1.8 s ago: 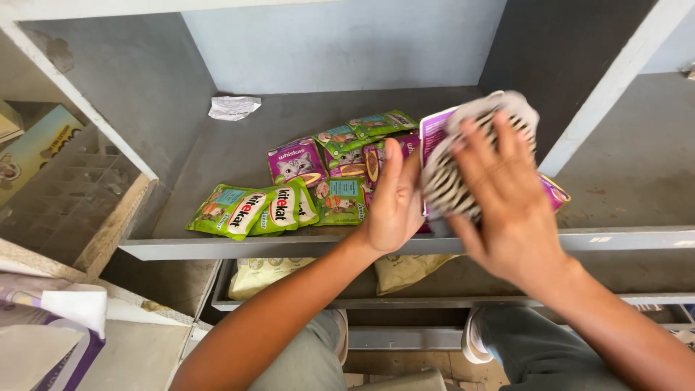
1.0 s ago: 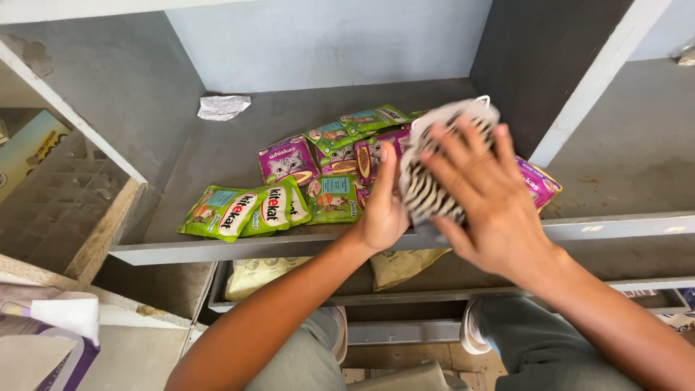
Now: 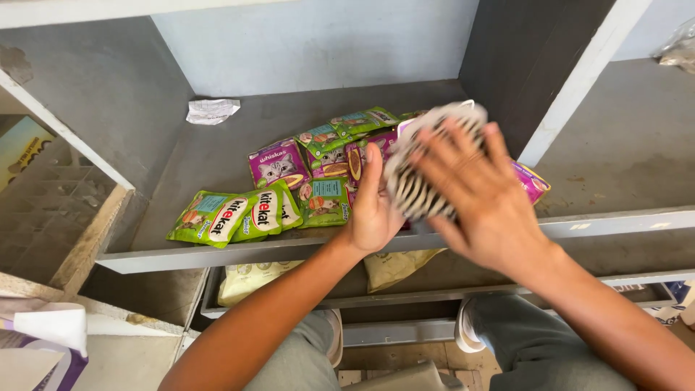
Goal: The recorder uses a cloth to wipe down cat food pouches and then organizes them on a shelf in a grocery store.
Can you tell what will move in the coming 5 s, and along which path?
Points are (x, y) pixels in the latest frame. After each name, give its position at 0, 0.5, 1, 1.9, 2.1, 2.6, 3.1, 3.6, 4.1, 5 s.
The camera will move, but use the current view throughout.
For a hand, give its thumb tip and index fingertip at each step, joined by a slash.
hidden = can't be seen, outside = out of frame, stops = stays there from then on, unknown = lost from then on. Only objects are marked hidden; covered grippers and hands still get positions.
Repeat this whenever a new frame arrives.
black-and-white striped cloth: (432, 165) (441, 162) (426, 181) (440, 167) (436, 158) (421, 180) (436, 160) (421, 171) (410, 199) (416, 186)
purple Whiskas pouch: (408, 130) (408, 136) (437, 121) (421, 125) (410, 126) (430, 123) (411, 130) (427, 123) (411, 136) (415, 128)
left hand: (367, 150)/(430, 136) (370, 149)/(433, 141) (366, 144)/(433, 143) (351, 143)/(424, 128) (358, 146)/(426, 132) (361, 145)/(424, 138) (349, 136)/(421, 124) (360, 141)/(429, 137) (357, 135)/(411, 128) (362, 136)/(420, 132)
right hand: (423, 231)/(406, 171) (428, 210)/(430, 142) (422, 237)/(403, 175) (425, 219)/(419, 155) (421, 218)/(414, 156) (420, 232)/(399, 169) (426, 204)/(423, 143) (416, 230)/(400, 172) (407, 240)/(389, 187) (412, 226)/(398, 172)

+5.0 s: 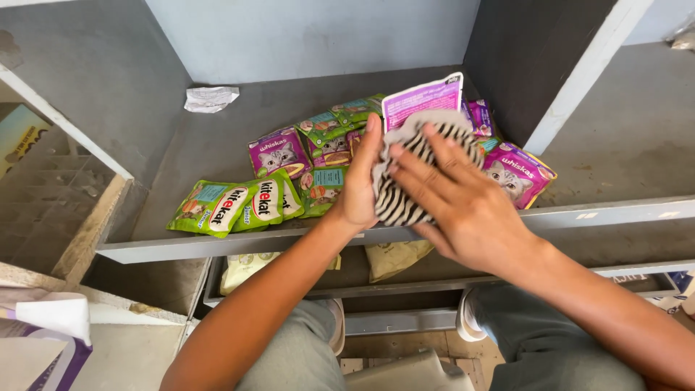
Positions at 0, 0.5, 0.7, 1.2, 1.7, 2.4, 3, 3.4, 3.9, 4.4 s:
black-and-white striped cloth: (424, 171) (441, 148) (415, 175) (424, 163) (429, 157) (436, 149) (434, 166) (438, 160) (423, 155) (431, 166)
purple Whiskas pouch: (424, 111) (407, 114) (404, 111) (411, 108) (395, 109) (395, 109) (381, 107) (384, 107) (420, 100) (424, 106)
left hand: (369, 119)/(428, 116) (376, 117)/(413, 105) (367, 113)/(406, 115) (377, 119)/(416, 117) (363, 109)/(416, 99) (358, 107)/(407, 96) (331, 105)/(396, 87) (338, 105)/(395, 89) (356, 118)/(428, 115) (352, 107)/(421, 70)
right hand: (418, 212)/(406, 156) (429, 200)/(423, 140) (413, 231)/(393, 179) (427, 203)/(414, 144) (430, 215)/(408, 159) (432, 211)/(412, 156) (433, 224)/(404, 172) (439, 214)/(413, 161) (427, 213)/(398, 161) (399, 198)/(441, 115)

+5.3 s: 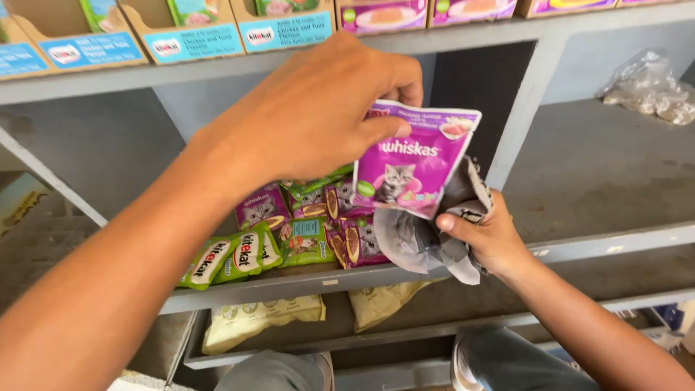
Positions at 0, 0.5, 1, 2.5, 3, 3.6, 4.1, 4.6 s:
black-and-white striped cloth: (440, 228) (431, 252) (427, 258) (433, 250) (434, 249) (426, 251) (430, 252) (438, 244)
purple Whiskas pouch: (410, 161) outside outside outside outside outside outside outside
right hand: (444, 218)/(444, 194) (425, 279)/(406, 246) (431, 273)/(402, 245) (430, 279)/(403, 241) (432, 277)/(404, 241) (430, 276)/(399, 241) (437, 276)/(401, 240) (433, 264)/(412, 233)

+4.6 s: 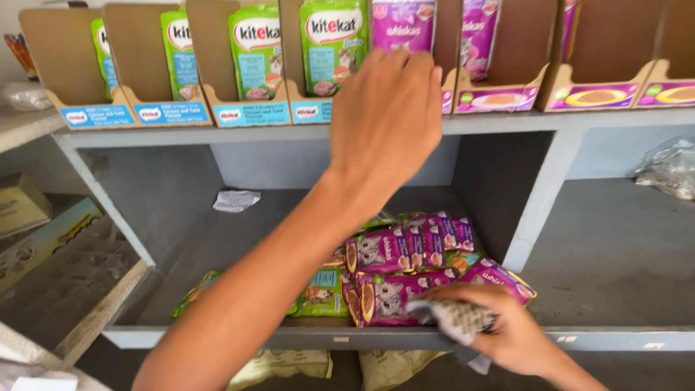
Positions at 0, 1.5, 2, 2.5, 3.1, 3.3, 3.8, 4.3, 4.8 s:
black-and-white striped cloth: (458, 319) hidden hidden hidden (522, 247) (467, 252) (395, 274) (411, 251) (394, 266)
green Kitekat pouch: (195, 294) (195, 294) (202, 309) (331, 210) (407, 237) (404, 239) (398, 227) (379, 253) (400, 222)
left hand: (427, 85)/(419, 88) (177, 301)/(207, 278) (181, 305)/(208, 275) (316, 220)/(323, 219) (384, 241)/(407, 228) (383, 246)/(410, 234) (347, 246)/(399, 239) (346, 247)/(403, 238) (349, 243)/(396, 236)

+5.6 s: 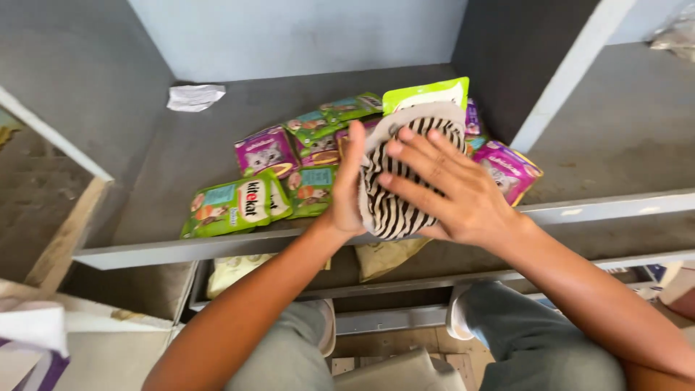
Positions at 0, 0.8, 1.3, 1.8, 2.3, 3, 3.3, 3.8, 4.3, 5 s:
black-and-white striped cloth: (410, 174) (438, 131) (428, 141) (414, 172) (442, 129) (441, 134) (439, 133) (404, 170) (432, 137) (409, 158)
green Kitekat pouch: (426, 104) (402, 133) (397, 200) (425, 106) (397, 136) (397, 121) (395, 132) (417, 108) (395, 127) (410, 101)
left hand: (351, 128)/(421, 128) (360, 133)/(422, 117) (370, 138)/(423, 120) (352, 135)/(421, 122) (352, 131)/(419, 117) (359, 131)/(420, 113) (360, 134)/(412, 117) (356, 128)/(416, 122) (345, 131)/(417, 116) (336, 124)/(414, 115)
right hand: (409, 216)/(394, 162) (423, 186)/(419, 118) (417, 201)/(405, 138) (415, 211)/(409, 146) (417, 196)/(413, 126) (426, 192)/(419, 127) (426, 190)/(419, 125) (414, 223)/(390, 162) (422, 195)/(418, 125) (412, 206)/(401, 139)

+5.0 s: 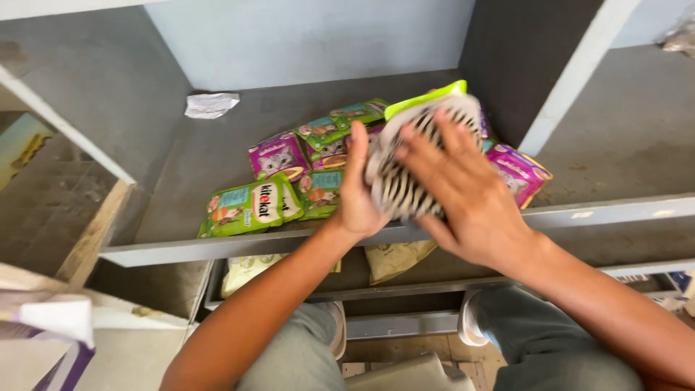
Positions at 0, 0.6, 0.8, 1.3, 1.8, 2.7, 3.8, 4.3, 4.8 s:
black-and-white striped cloth: (421, 159) (440, 142) (421, 153) (424, 158) (433, 148) (416, 153) (415, 174) (416, 161) (416, 166)
green Kitekat pouch: (424, 102) (403, 121) (399, 110) (415, 103) (412, 109) (413, 105) (413, 119) (396, 115) (406, 118)
left hand: (350, 125)/(428, 116) (362, 131)/(425, 121) (357, 126)/(424, 124) (344, 124)/(419, 116) (353, 125)/(426, 123) (353, 129)/(419, 118) (374, 129)/(408, 117) (364, 120)/(408, 113) (369, 121)/(417, 114)
right hand: (424, 206)/(414, 140) (428, 202)/(418, 132) (425, 214)/(402, 153) (422, 206)/(409, 142) (424, 211)/(404, 152) (418, 213)/(398, 152) (417, 219)/(401, 161) (418, 222)/(393, 168) (420, 211)/(400, 156)

